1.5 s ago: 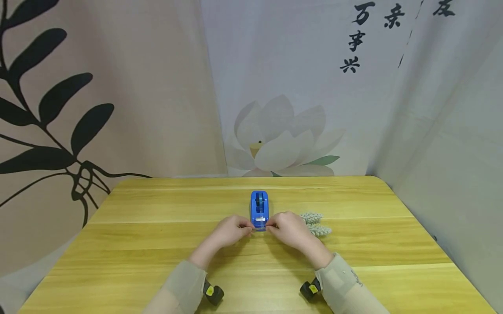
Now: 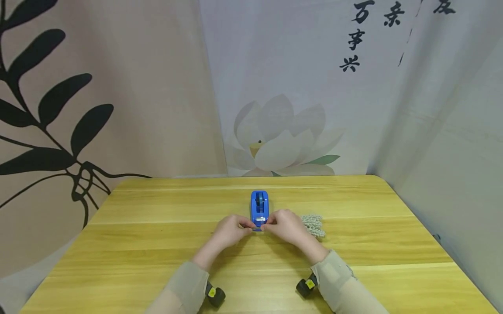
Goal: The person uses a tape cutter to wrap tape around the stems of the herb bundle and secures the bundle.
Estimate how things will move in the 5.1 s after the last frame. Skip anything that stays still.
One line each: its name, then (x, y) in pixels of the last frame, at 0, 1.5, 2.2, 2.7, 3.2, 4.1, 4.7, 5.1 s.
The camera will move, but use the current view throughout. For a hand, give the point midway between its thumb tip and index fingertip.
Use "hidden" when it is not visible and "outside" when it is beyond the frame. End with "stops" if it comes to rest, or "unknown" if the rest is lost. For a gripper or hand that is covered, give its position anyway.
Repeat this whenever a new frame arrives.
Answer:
left hand: (249, 230) (250, 200) (250, 202) (250, 201) (250, 201) (246, 220) (248, 227) (247, 228)

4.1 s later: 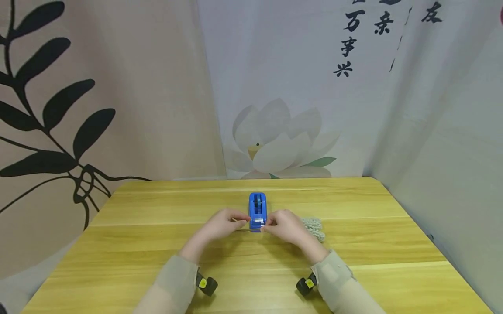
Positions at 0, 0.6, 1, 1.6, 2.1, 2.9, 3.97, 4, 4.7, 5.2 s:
dried herb bundle with pale green heads: (311, 229) (312, 227) (312, 227) (312, 227) (312, 227) (309, 227) (311, 226) (311, 226) (314, 223) (318, 220)
right hand: (260, 230) (259, 231) (258, 226) (260, 226) (257, 225) (256, 230) (257, 227) (257, 227) (260, 225) (264, 220)

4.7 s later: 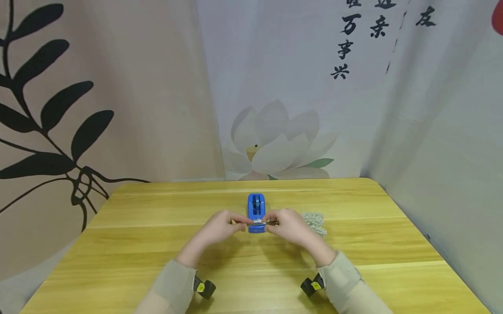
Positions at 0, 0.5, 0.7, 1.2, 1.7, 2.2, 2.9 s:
dried herb bundle with pale green heads: (313, 223) (316, 220) (316, 219) (275, 231) (273, 242) (274, 247) (273, 247)
left hand: (245, 225) (244, 223) (242, 224) (239, 232) (232, 244) (230, 249) (230, 250)
right hand: (259, 225) (263, 221) (268, 225) (274, 232) (273, 243) (275, 248) (274, 248)

